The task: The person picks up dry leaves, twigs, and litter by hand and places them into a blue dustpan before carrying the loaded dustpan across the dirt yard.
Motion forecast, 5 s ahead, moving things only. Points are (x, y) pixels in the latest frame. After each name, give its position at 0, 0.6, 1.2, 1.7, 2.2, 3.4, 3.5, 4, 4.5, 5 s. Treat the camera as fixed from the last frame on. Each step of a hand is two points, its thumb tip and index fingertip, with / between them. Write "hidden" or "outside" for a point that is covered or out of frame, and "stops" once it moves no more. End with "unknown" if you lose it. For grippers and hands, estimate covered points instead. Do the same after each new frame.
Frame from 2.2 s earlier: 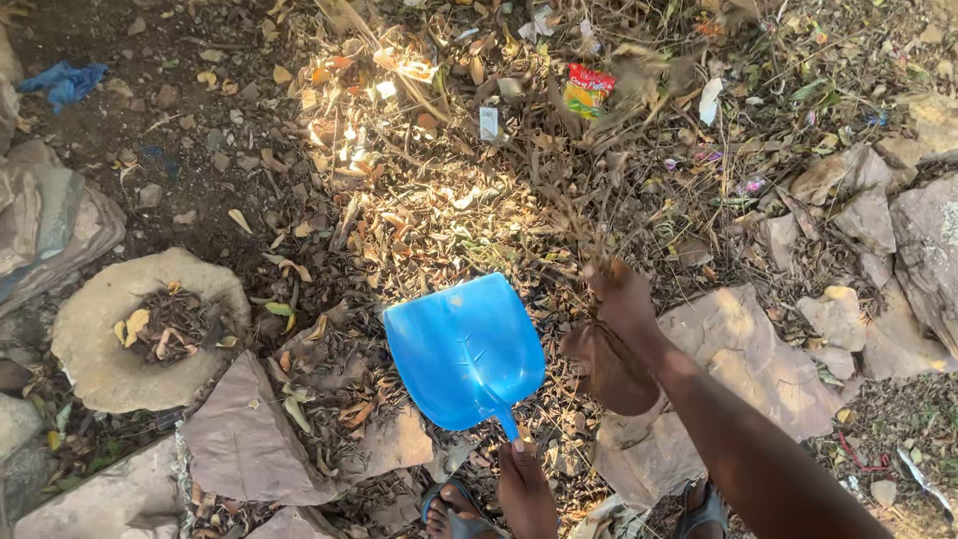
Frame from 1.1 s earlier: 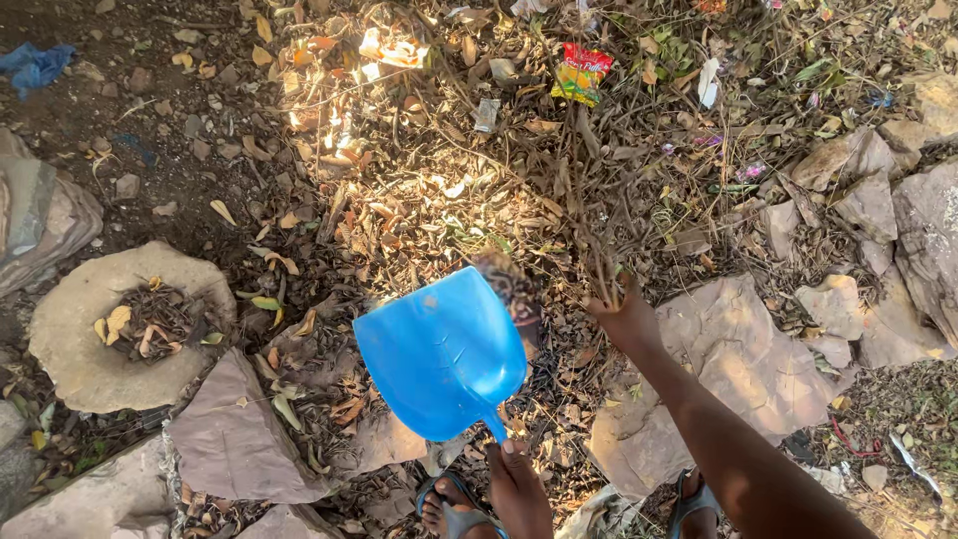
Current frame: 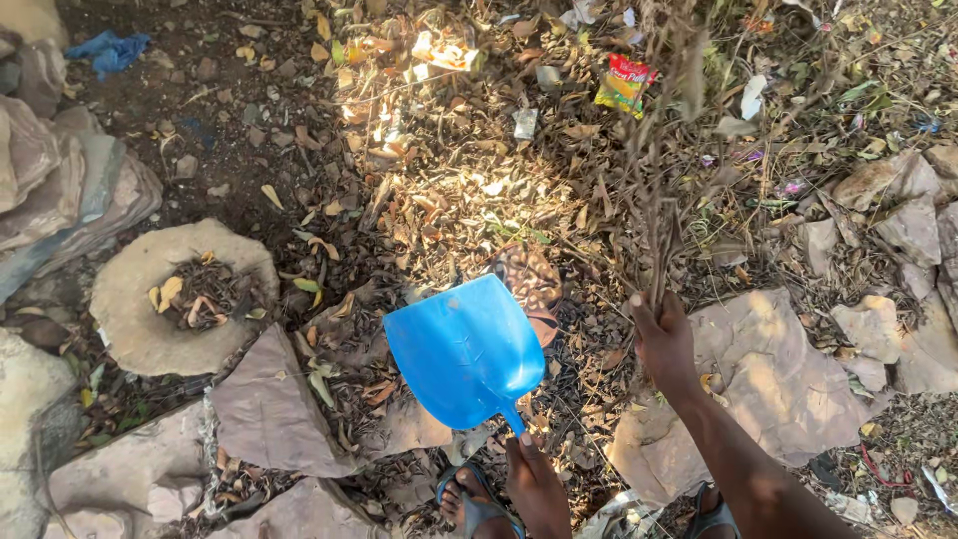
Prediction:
blue plastic dustpan: (467, 353) (461, 356) (449, 358) (442, 355) (491, 348) (480, 345) (479, 342) (485, 331) (496, 334) (506, 337)
bunch of dry branches: (656, 180) (608, 212) (658, 212) (603, 284) (603, 249) (719, 195) (715, 186) (786, 246) (707, 148) (655, 133)
brown patterned cloth cap: (530, 287) (530, 287) (530, 287) (530, 287) (616, 232) (659, 203) (669, 207) (610, 229) stops
left hand: (519, 438)/(538, 447) (518, 434)/(526, 452) (512, 434)/(520, 446) (511, 437)/(511, 437) (532, 437)/(527, 448) (524, 433)/(526, 454) (524, 432)/(525, 452) (532, 423)/(533, 437) (545, 427)/(546, 443) (549, 428)/(553, 447)
right hand: (633, 303)/(640, 309) (595, 316)/(594, 321) (685, 314)/(690, 302) (667, 388)/(652, 364) (693, 315)/(708, 297) (816, 290)/(830, 276) (829, 302)/(849, 281) (783, 348)/(787, 350) (690, 226)/(690, 224) (643, 215)/(655, 203)

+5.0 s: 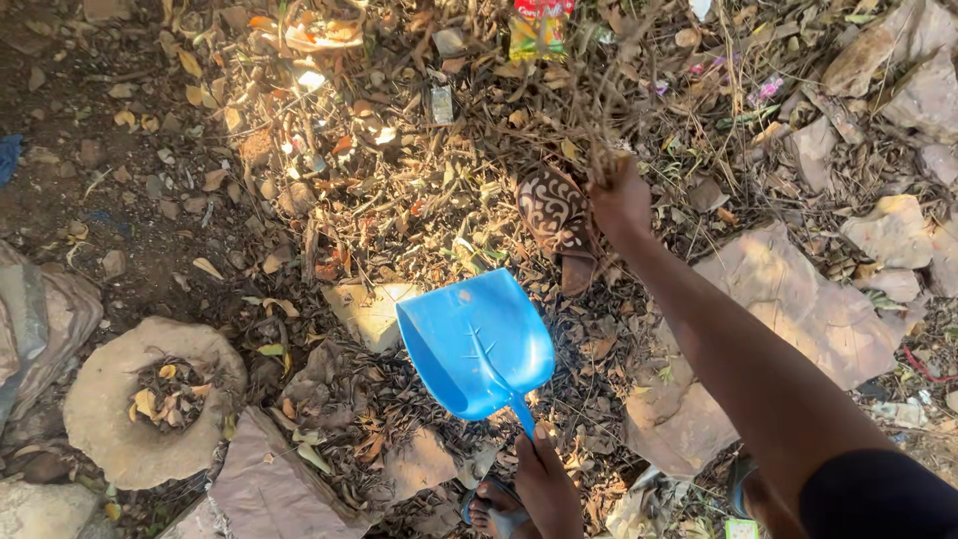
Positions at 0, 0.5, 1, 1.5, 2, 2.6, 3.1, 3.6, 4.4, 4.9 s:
blue plastic dustpan: (477, 346) (475, 353) (471, 378) (477, 365) (471, 369) (493, 406) (493, 338) (500, 288) (493, 291) (484, 291)
bunch of dry branches: (602, 90) (675, 104) (584, 138) (121, 301) (71, 414) stops
brown patterned cloth cap: (555, 217) (555, 217) (555, 217) (555, 217) (555, 217) (555, 217) (555, 217) (555, 217) (537, 277) (534, 272)
pile of dry leaves and twigs: hidden hidden hidden hidden hidden hidden hidden (634, 193) (553, 226) (511, 218)
white paper scrap: (700, 7) (700, 7) (700, 7) (700, 7) (700, 7) (700, 7) (700, 7) (700, 7) (613, 129) (605, 123)
left hand: (537, 432)/(546, 449) (530, 441)/(539, 459) (514, 467)/(522, 482) (510, 468)/(515, 472) (506, 480)/(505, 477) (512, 482)/(525, 494) (509, 420)/(508, 426) (501, 348)/(494, 367) (493, 344)/(491, 358) (488, 347)/(488, 355)
right hand: (594, 188)/(604, 172) (650, 218)/(650, 193) (536, 314)/(536, 280) outside/(180, 530) (411, 474)/(392, 433) (687, 480)/(675, 451) (639, 308)/(644, 286) (651, 172)/(676, 167) (588, 248)/(595, 216) (520, 227)/(517, 191)

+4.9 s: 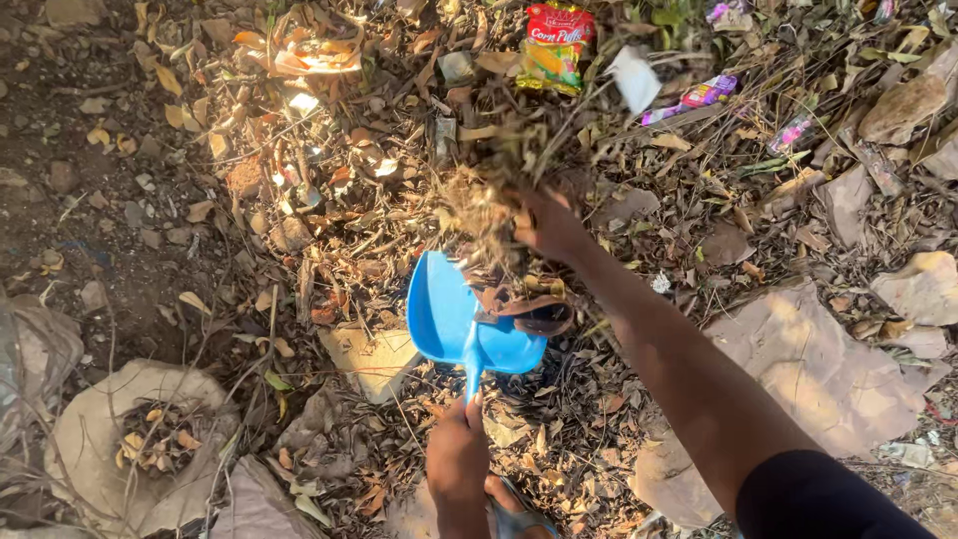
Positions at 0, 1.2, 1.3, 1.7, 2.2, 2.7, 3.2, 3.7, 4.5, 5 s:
blue plastic dustpan: (467, 322) (491, 472) (486, 494) outside hidden hidden hidden hidden hidden hidden
pile of dry leaves and twigs: (501, 225) (543, 366) (545, 368) (724, 315) hidden hidden hidden hidden hidden hidden
white paper scrap: (633, 78) (629, 206) (633, 233) hidden hidden hidden hidden hidden hidden hidden
left hand: (474, 399)/(475, 407) outside outside outside unknown
right hand: (513, 235)/(508, 189) (523, 517)/(517, 440) outside/(523, 468) unknown

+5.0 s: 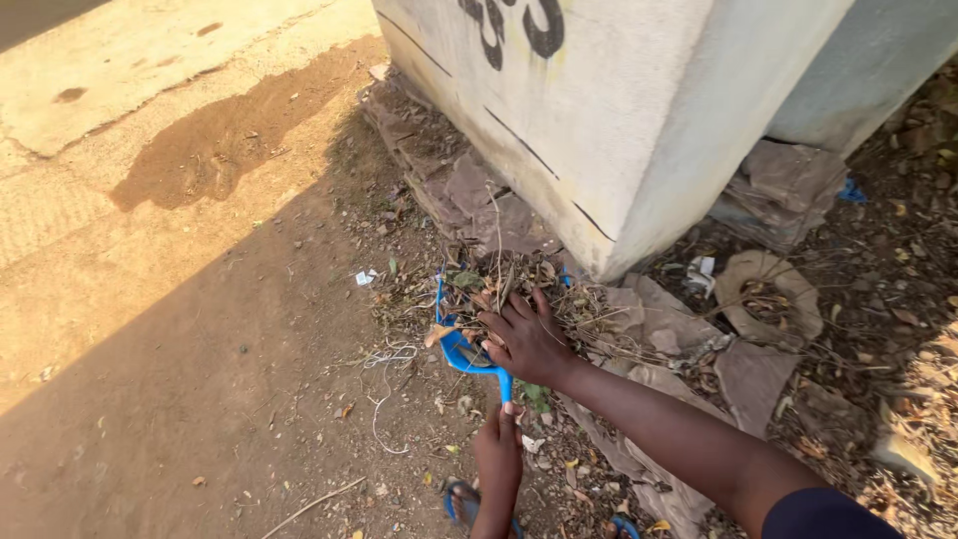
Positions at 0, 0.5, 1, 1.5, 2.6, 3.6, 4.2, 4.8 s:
blue plastic dustpan: (469, 347) (474, 345) (464, 332) (456, 356) (434, 338) (525, 375) outside outside
pile of dry leaves and twigs: (497, 296) (503, 297) (483, 297) (481, 339) (526, 349) hidden hidden hidden
left hand: (507, 405)/(521, 417) (505, 398)/(518, 408) (490, 375)/(494, 397) (476, 396)/(473, 403) (447, 397)/(438, 395) (479, 417)/(470, 420) outside outside
right hand: (489, 348)/(483, 313) (487, 342)/(485, 313) (481, 336)/(481, 311) (486, 332)/(487, 307) outside outside outside outside

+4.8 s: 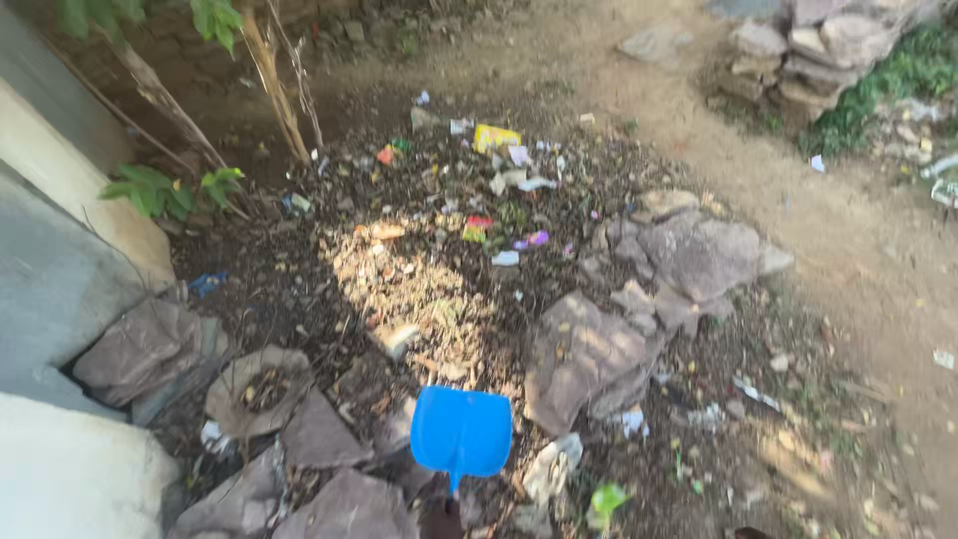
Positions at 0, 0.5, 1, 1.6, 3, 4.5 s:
blue plastic dustpan: (461, 433) (497, 429) (530, 363) (534, 257) (472, 313) (483, 296)
left hand: (459, 475)/(453, 478) (491, 462)/(486, 471) (521, 405)/(526, 416) (542, 288)/(544, 297) (478, 333)/(476, 341) (485, 318)/(483, 325)
right hand: (718, 505)/(722, 499) (746, 478)/(751, 473) (688, 401)/(693, 395) (661, 296)/(661, 291) (556, 314)/(565, 305) (534, 321)/(538, 326)

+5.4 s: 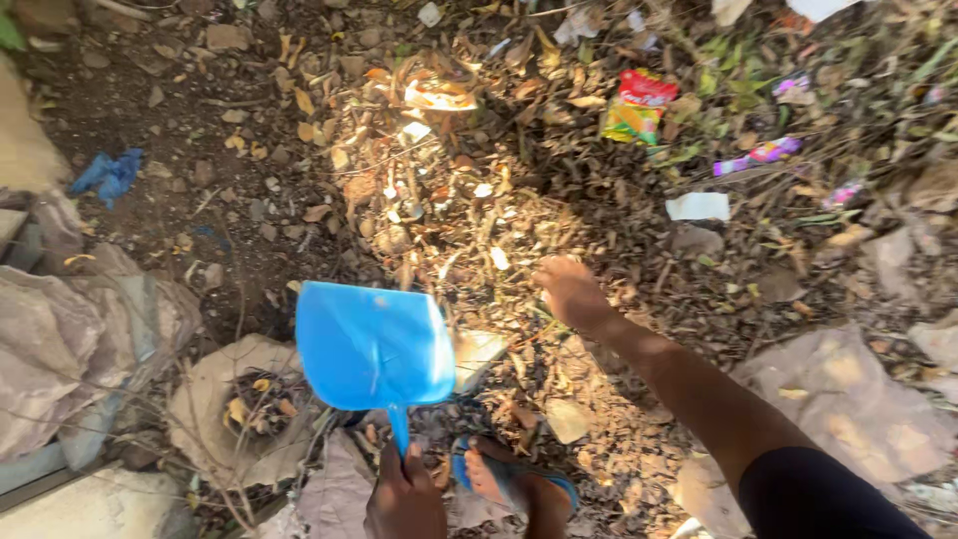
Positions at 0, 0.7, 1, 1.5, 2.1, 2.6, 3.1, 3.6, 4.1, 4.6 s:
blue plastic dustpan: (376, 347) (387, 350) (455, 323) (496, 265) (528, 236) (526, 236) (521, 280) (566, 391) outside outside
heap of dry leaves and green sprigs: (561, 210) (561, 210) (585, 167) (612, 185) (562, 167) (556, 188) (537, 207) (588, 295) outside hidden
white paper scrap: (698, 207) (698, 207) (698, 207) (727, 181) (598, 175) (617, 201) (642, 235) outside hidden hidden
left hand: (416, 447)/(401, 434) (411, 452)/(393, 439) (464, 415)/(462, 417) (468, 332)/(465, 338) (507, 274)/(501, 280) (505, 277)/(502, 282) (505, 328)/(500, 320) (551, 502)/(552, 470) outside outside
right hand: (546, 295)/(535, 274) (465, 287)/(440, 260) (577, 231)/(558, 200) (683, 219)/(704, 181) (544, 210)/(566, 177) (607, 130)/(640, 106) (525, 239)/(533, 193) (584, 320)/(607, 238) (942, 488)/outside unknown

